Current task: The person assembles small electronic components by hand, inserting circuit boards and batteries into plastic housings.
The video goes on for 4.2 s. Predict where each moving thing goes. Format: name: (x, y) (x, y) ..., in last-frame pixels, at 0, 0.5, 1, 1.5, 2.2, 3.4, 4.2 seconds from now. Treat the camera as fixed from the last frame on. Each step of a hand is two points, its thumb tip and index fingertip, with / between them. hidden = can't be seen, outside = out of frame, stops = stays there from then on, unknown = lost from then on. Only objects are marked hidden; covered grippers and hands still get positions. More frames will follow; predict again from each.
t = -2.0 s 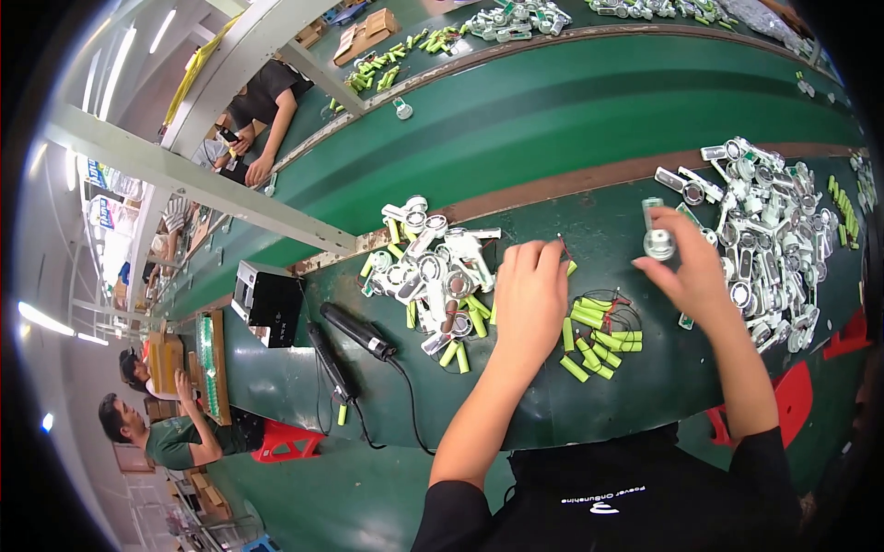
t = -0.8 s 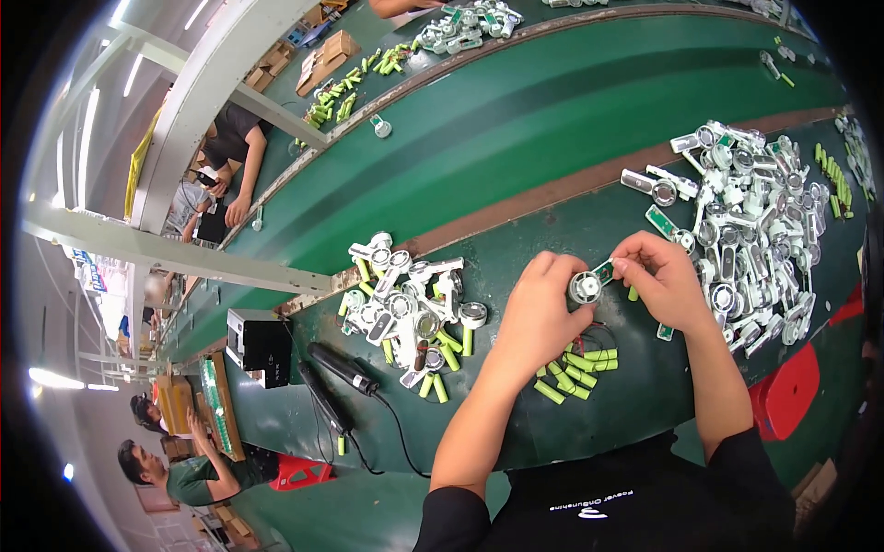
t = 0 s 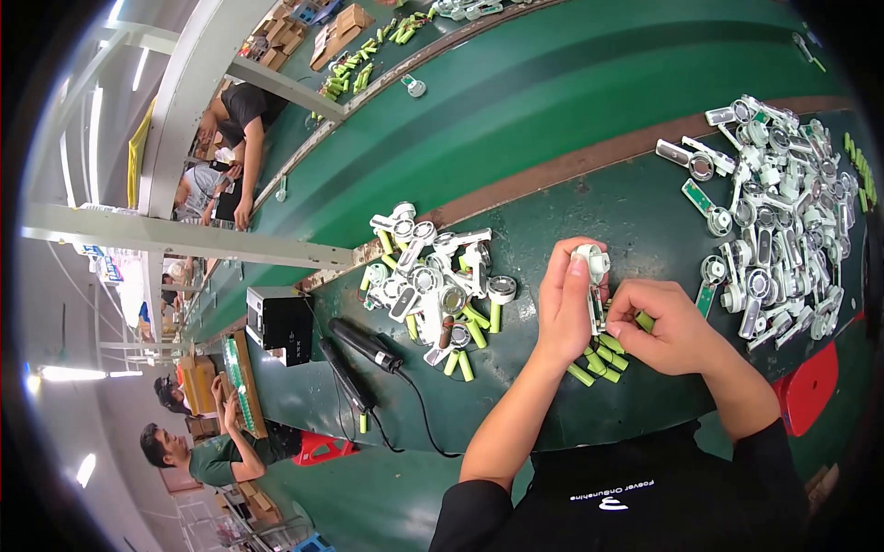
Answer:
white plastic housing with circuit board: (594, 283) (595, 270) (418, 289) (446, 344) stops
white plastic housing with circuit board: (687, 160) (687, 160) (682, 159) (609, 224) (602, 258) (578, 247) (617, 261)
lime green battery with wires: (644, 322) (638, 320) (449, 339) (448, 366) stops
lime green battery with wires: hidden hidden hidden hidden hidden (649, 294) (640, 309)
left hand: (580, 254)/(601, 248) (594, 264)/(600, 251) (442, 284)/(408, 267) (589, 310)/(587, 282) (614, 339)/(614, 327) (561, 237)/(599, 229) (607, 261)/(633, 257)
right hand: (616, 329)/(621, 322) (612, 328)/(616, 322) (682, 190)/(689, 158) (653, 246)/(641, 229) (632, 308)/(623, 302) (628, 297)/(622, 295) (623, 309)/(628, 306)

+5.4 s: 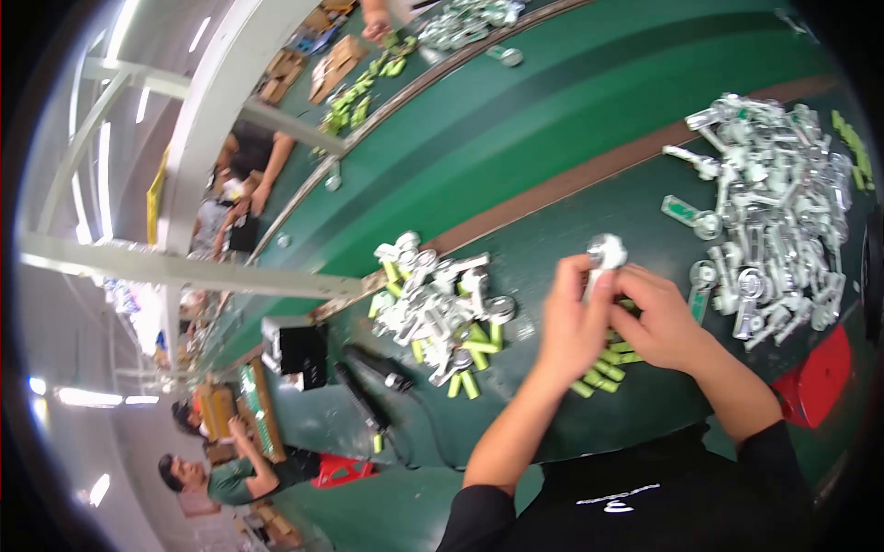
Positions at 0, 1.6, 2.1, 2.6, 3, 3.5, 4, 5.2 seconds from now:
white plastic housing with circuit board: (602, 264) (492, 254) stops
white plastic housing with circuit board: (691, 217) (566, 304) (573, 314) (571, 310) (573, 319) (578, 315) (576, 300) (406, 262)
white plastic housing with circuit board: (692, 161) (692, 161) (692, 161) (692, 161) (692, 161) (692, 161) (692, 161) (626, 213)
lime green battery with wires: (626, 305) (505, 278) stops
lime green battery with wires: hidden (589, 318) (593, 316) (604, 332) (614, 346) (627, 367) (624, 354) (387, 275)
left hand: (605, 275)/(601, 262) (530, 280)/(573, 282) (553, 293)/(581, 298) (575, 324)/(569, 316) (578, 330)/(577, 329) (584, 332)/(588, 324) (571, 315)/(585, 292) (575, 314)/(560, 273)
right hand: (618, 304)/(614, 287) (601, 315)/(609, 309) (593, 300)/(595, 300) (596, 340)/(597, 337) (590, 350)/(594, 350) (597, 349)/(599, 352) (591, 329)/(593, 335) (646, 238)/(638, 217)

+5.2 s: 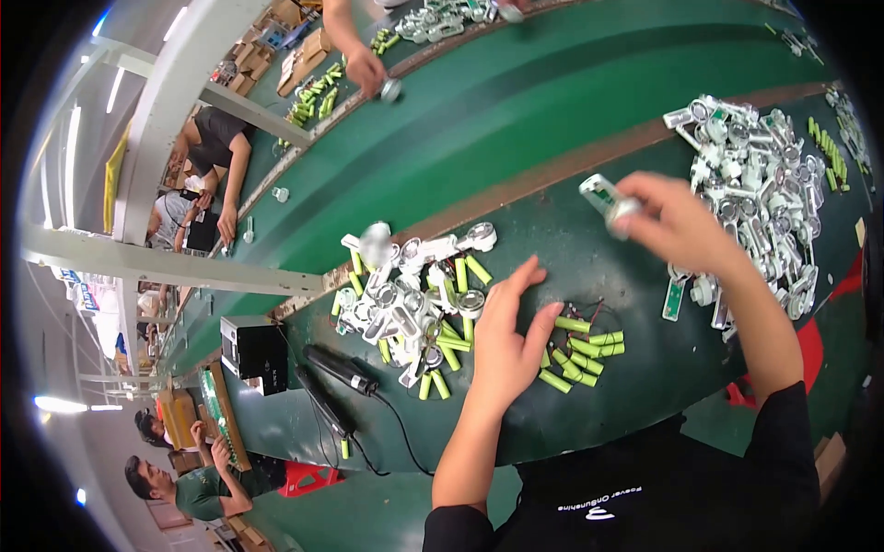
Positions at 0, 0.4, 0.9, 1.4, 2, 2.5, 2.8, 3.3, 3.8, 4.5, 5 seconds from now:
white plastic housing with circuit board: (609, 203) (498, 300) (528, 299) (557, 325) (564, 335) (567, 329) (570, 323) (570, 298) (482, 249) stops
white plastic housing with circuit board: (675, 293) (675, 293) (675, 293) (675, 293) (675, 293) (675, 293) (675, 293) (675, 293) (681, 295) (512, 287) (478, 287)
lime green battery with wires: (572, 324) (572, 324) (573, 325) (568, 297) (588, 337) (600, 339) (601, 336) (598, 312) (474, 213) stops
lime green battery with wires: hidden hidden hidden hidden hidden hidden hidden hidden (580, 301) (580, 301) (549, 337)
left hand: (557, 305)/(542, 262) (494, 295)/(503, 272) (534, 295)/(532, 271) (536, 294)/(570, 293) (554, 306)/(572, 285) (564, 310)/(573, 282) (571, 310)/(571, 277) (562, 297)/(548, 261) (536, 298)/(507, 272) (509, 299)/(524, 284) (473, 290)/(504, 276)
right hand: (631, 228)/(622, 207) (601, 285)/(616, 288) (596, 306)/(599, 301) (589, 319)/(585, 310) (590, 307)/(590, 303) (584, 307)/(585, 304) (585, 303)/(587, 302) (591, 281)/(592, 273) (684, 294)/(682, 262) (571, 301)/(559, 264) (564, 338)/(563, 330)

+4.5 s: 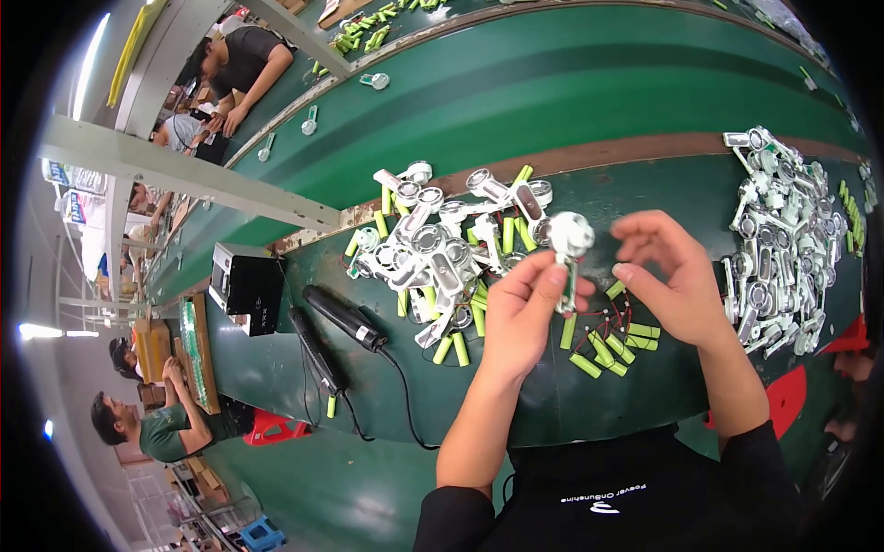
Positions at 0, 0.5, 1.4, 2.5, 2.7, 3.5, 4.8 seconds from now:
white plastic housing with circuit board: (569, 255) (537, 247) (595, 273) (597, 274) (603, 274) (592, 255) hidden
lime green battery with wires: (617, 287) (588, 316) (643, 314) hidden hidden (611, 311) (536, 265)
left hand: (559, 268)/(573, 256) (525, 251)/(555, 243) (591, 293)/(589, 267) (598, 295)/(595, 267) (602, 293)/(597, 267) (554, 273)/(562, 260) (715, 310)/(725, 291)
right hand: (623, 282)/(619, 242) (606, 319)/(608, 311) (613, 317)/(616, 313) (620, 316)/(626, 310) (618, 315)/(625, 311) (587, 311)/(588, 297) (738, 310)/(734, 305)

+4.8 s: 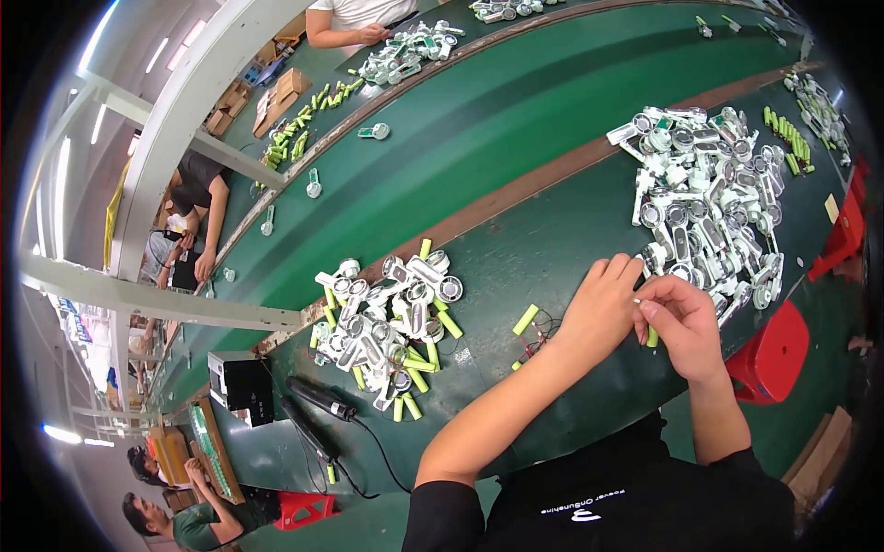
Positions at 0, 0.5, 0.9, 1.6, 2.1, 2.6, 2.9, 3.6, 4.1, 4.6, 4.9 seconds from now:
white plastic housing with circuit board: (644, 270) (632, 297) (585, 288) (554, 300) (567, 303) (560, 292) (559, 288) (529, 297) (510, 301) (422, 311) (422, 311)
lime green battery with wires: (652, 334) (631, 358) (628, 338) (608, 332) (610, 333) (601, 325) (598, 318) (577, 325) (530, 329) (487, 332) (463, 333)
left hand: (638, 309)/(644, 288) (616, 299)/(625, 284) (575, 309)/(575, 295) (550, 327)/(561, 307) (557, 332)/(563, 306) (557, 327)/(555, 302) (554, 322)/(550, 297) (528, 329)/(529, 303) (491, 333)/(487, 317) (516, 336)/(505, 314) (536, 330)/(523, 306)
right hand: (647, 305)/(641, 302) (632, 342)/(634, 338) (619, 327)/(616, 326) (575, 338)/(576, 333) (577, 342)/(580, 339) (573, 331)/(577, 328) (571, 324)/(577, 322) (542, 336)/(548, 334) (527, 335)/(523, 325) (643, 201)/(652, 175) (590, 266)/(563, 233)

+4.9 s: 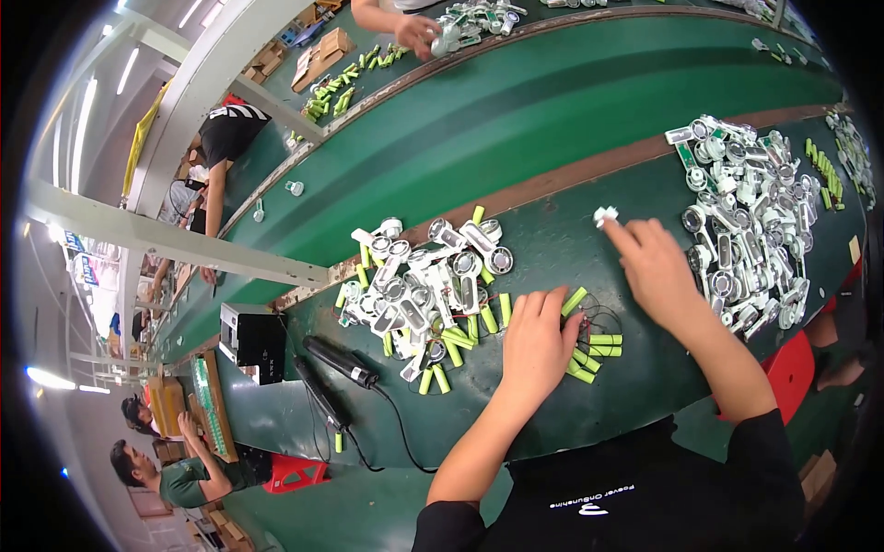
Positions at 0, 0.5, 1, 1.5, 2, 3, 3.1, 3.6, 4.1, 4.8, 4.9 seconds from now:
white plastic housing with circuit board: (608, 219) (586, 274) (586, 274) (586, 274) (586, 274) (586, 274) (586, 274) (590, 278) stops
lime green battery with wires: hidden (606, 320) (622, 316) (635, 306) (649, 295) (642, 297) (642, 298) hidden hidden hidden hidden
lime green battery with wires: hidden hidden (590, 363) (581, 347) (571, 329) (589, 359) stops
left hand: (578, 314)/(568, 288) (588, 301)/(592, 295) (601, 328)/(602, 308) (623, 360)/(625, 338) (545, 299)/(551, 295) (606, 306)/(604, 298) (606, 307)/(603, 300) (593, 295)/(596, 267) (595, 289)/(597, 281) stops
right hand: (637, 257)/(617, 220) (606, 339)/(594, 326) (631, 312)/(618, 297) (622, 308)/(619, 303) (651, 273)/(648, 270) (623, 305)/(624, 301) (623, 302)/(625, 298) (626, 297)/(628, 294) (636, 290)/(634, 283) stops

